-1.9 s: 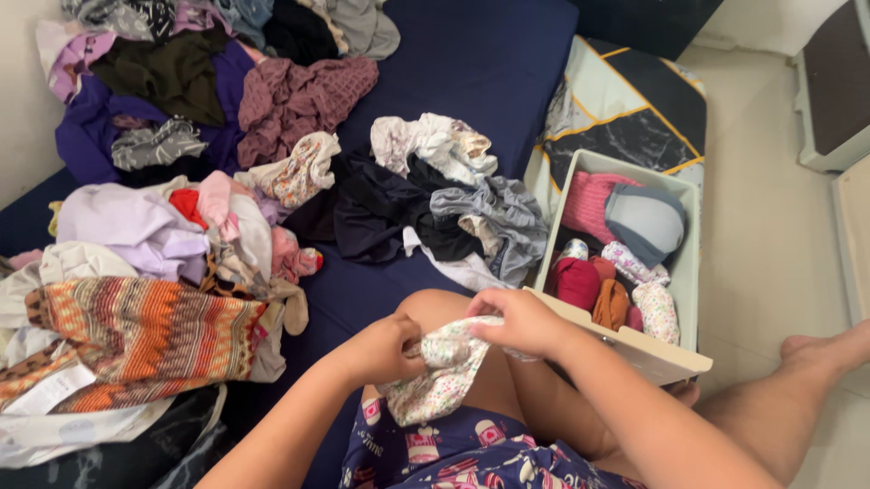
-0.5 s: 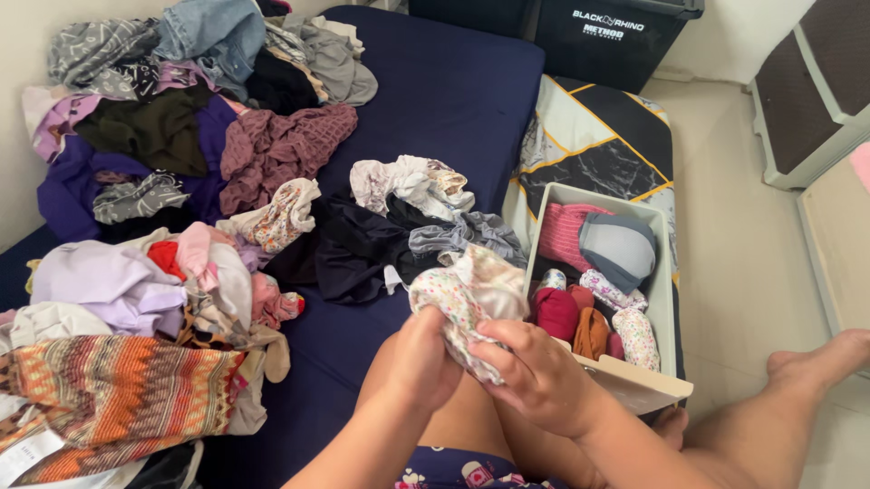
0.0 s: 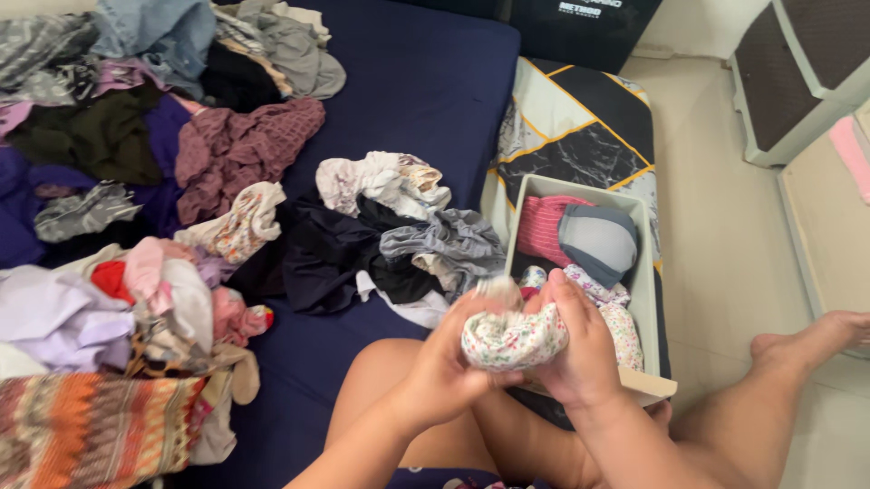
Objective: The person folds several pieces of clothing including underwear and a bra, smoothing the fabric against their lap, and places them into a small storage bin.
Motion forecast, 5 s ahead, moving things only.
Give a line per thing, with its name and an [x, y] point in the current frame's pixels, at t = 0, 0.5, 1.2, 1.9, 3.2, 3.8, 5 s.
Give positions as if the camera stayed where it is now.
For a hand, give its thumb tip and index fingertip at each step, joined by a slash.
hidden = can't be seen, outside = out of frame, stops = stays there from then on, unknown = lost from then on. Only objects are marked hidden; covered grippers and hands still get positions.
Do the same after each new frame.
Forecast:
white underwear with tiny multicolored flowers: [513, 337] [541, 296] [564, 294] [532, 290] [546, 289] [577, 244] [553, 260]
left hand: [518, 376]/[504, 308] [531, 319]/[520, 287] [547, 316]/[539, 303] [502, 275]/[509, 270] [496, 274]/[502, 264] [545, 222]/[544, 235] [434, 174]/[432, 149]
right hand: [559, 282]/[541, 302] [560, 291]/[550, 272] [602, 283]/[574, 273] [561, 290]/[545, 277] [576, 285]/[558, 272] [609, 239]/[616, 240] [494, 228]/[496, 211]

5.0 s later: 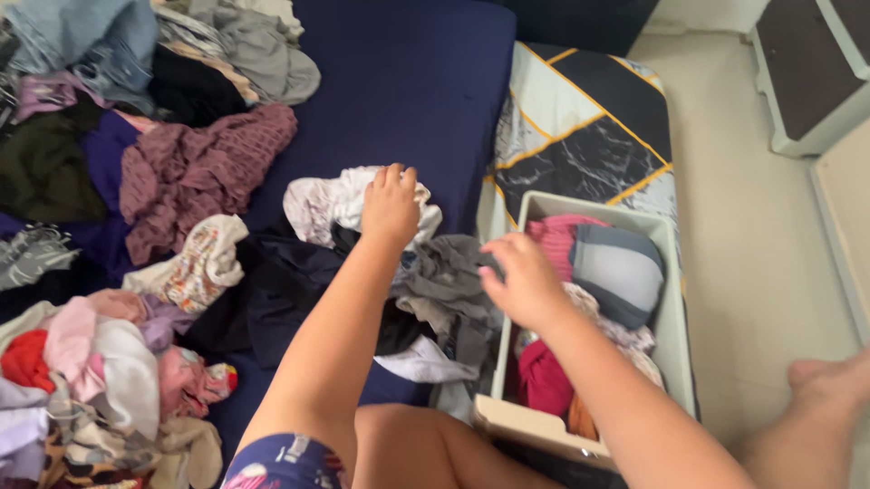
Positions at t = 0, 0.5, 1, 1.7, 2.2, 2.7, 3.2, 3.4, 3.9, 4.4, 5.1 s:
blue floral underwear: [394, 204] [393, 231] [460, 424] outside outside outside [455, 398] [502, 459] [423, 320] [355, 404] outside
left hand: [416, 200]/[412, 171] [390, 195]/[393, 198] [400, 329]/[430, 333] outside/[383, 465] [436, 400]/[452, 361] [390, 442]/[401, 409] [383, 382]/[421, 400] [373, 443]/[372, 461] [208, 356]/[199, 326] [239, 249]/[266, 223] [397, 442]/[416, 447]
right hand: [486, 272]/[488, 251] [433, 279]/[444, 239] [482, 395]/[459, 362] outside/[506, 334] outside/[475, 436] [574, 436]/[578, 394] [620, 334]/[582, 322] [670, 393]/[614, 401] [623, 448]/[613, 400] outside [455, 426]/[433, 410]

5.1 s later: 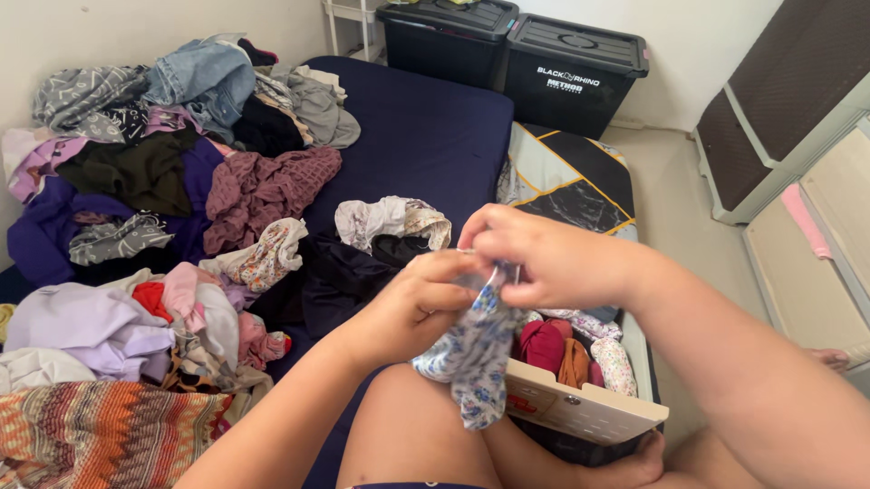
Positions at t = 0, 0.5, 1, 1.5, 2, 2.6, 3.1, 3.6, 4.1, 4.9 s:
blue floral underwear: [473, 346] [523, 293] [442, 269] [423, 436] [421, 436] [415, 425] [416, 415] [415, 412] [414, 418] [407, 426]
left hand: [467, 308]/[481, 302] [404, 316]/[392, 321] [312, 250]/[307, 238] outside outside outside/[367, 483] [352, 465]/[353, 459] [355, 464]/[358, 454] [362, 469]/[369, 447] [363, 480]/[366, 460]
right hand: [504, 291]/[493, 278] [633, 194]/[625, 179] [576, 233]/[582, 227] outside [557, 477]/[556, 479] outside/[484, 469] [483, 451]/[480, 438] [484, 451]/[477, 440] [470, 454]/[465, 438] [461, 465]/[463, 438]

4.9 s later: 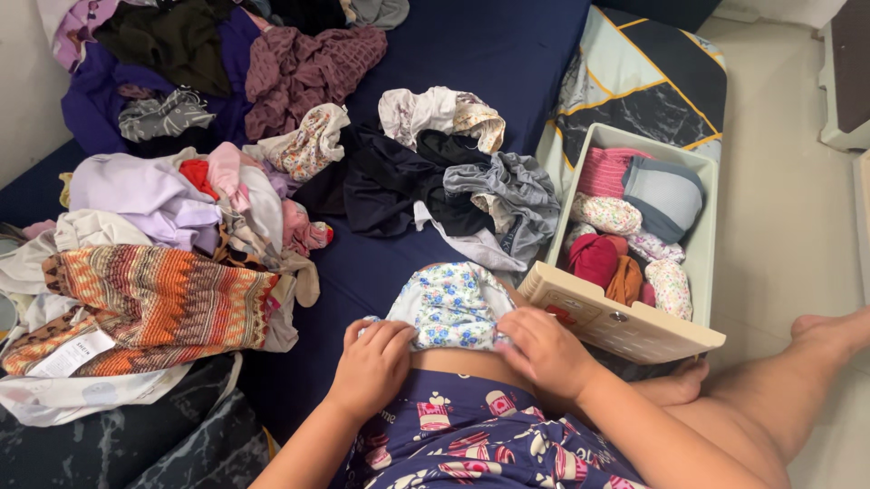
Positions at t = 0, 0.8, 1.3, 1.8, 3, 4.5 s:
blue floral underwear: [451, 310] [455, 302] [465, 362] [465, 343] [504, 276] [640, 299]
left hand: [408, 351]/[411, 334] [403, 337]/[408, 308] [374, 352]/[407, 341] [418, 318]/[425, 306] [476, 286]/[495, 284] [618, 330]/[593, 312]
right hand: [501, 350]/[504, 326] [507, 332]/[494, 304] [525, 336]/[512, 330] [500, 338]/[494, 329] [501, 342]/[485, 301] [609, 304]/[641, 276]

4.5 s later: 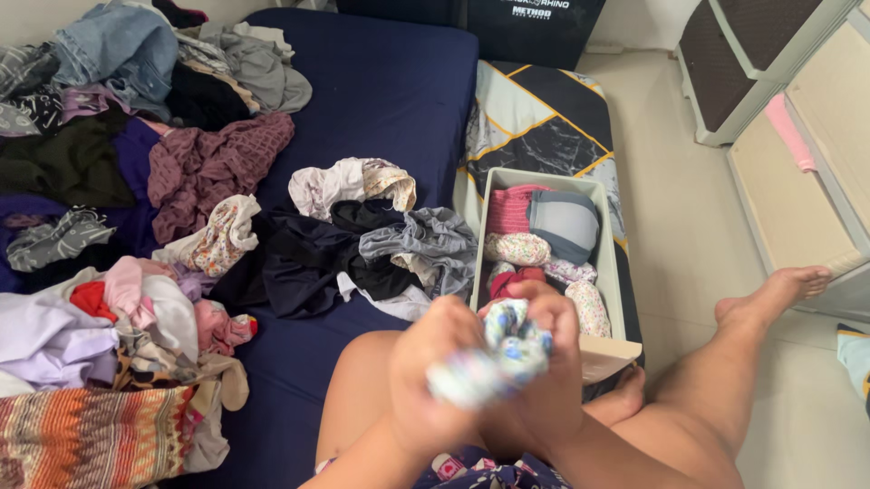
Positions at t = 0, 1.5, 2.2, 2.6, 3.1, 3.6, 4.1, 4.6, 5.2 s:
blue floral underwear: [492, 356] [497, 319] [593, 250] [576, 274] [555, 272] [570, 277] stops
purple floral underwear: [324, 186] [324, 186] [324, 186] [324, 186] [324, 186] [336, 187] [411, 208] [475, 323] [440, 391]
left hand: [489, 386]/[467, 371] [465, 288]/[484, 303] [576, 236]/[571, 251] [569, 262]/[562, 252] [518, 247]/[519, 226] [367, 196]/[338, 189] [389, 177]/[400, 154] [454, 327]/[440, 295] [446, 344]/[465, 333]
right hand: [497, 353]/[520, 318] [532, 308]/[522, 295] [620, 237]/[607, 232] [587, 286]/[579, 255] [568, 287]/[572, 268] [419, 253]/[418, 239] [428, 262]/[434, 213] [473, 255]/[452, 245] [483, 371]/[473, 336]

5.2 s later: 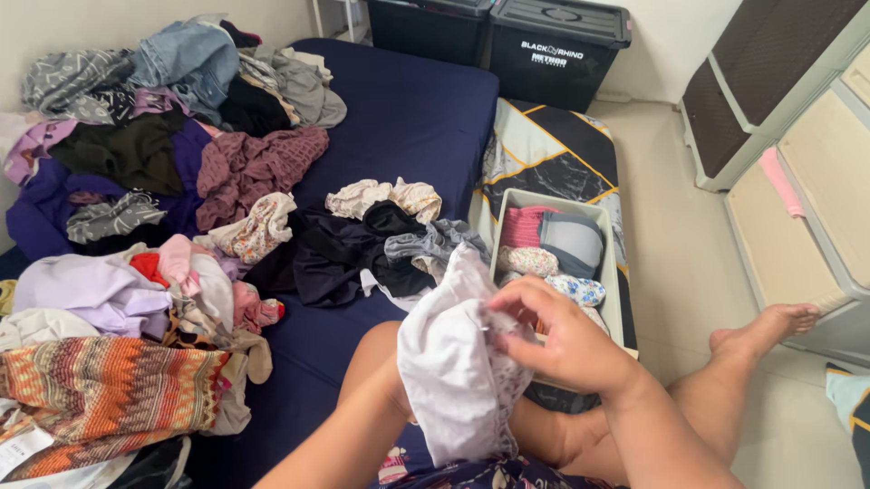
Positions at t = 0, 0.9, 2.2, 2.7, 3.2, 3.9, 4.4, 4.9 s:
purple floral underwear: [459, 360] [546, 382] [550, 325] [472, 282] [444, 316] [444, 333] [519, 279] [436, 211]
left hand: [467, 323]/[483, 316] [519, 358]/[512, 315] [407, 309]/[419, 304] [327, 356]/[325, 331] [307, 291]/[290, 291] [442, 248]/[478, 248] [401, 299]/[395, 291] [287, 215]/[269, 216]
right hand: [499, 344]/[492, 313] [560, 313]/[525, 310] [676, 274]/[625, 282] [641, 337]/[636, 315] [580, 299]/[567, 279] [457, 300]/[442, 249] [615, 145]/[585, 139] [561, 183]/[564, 177]

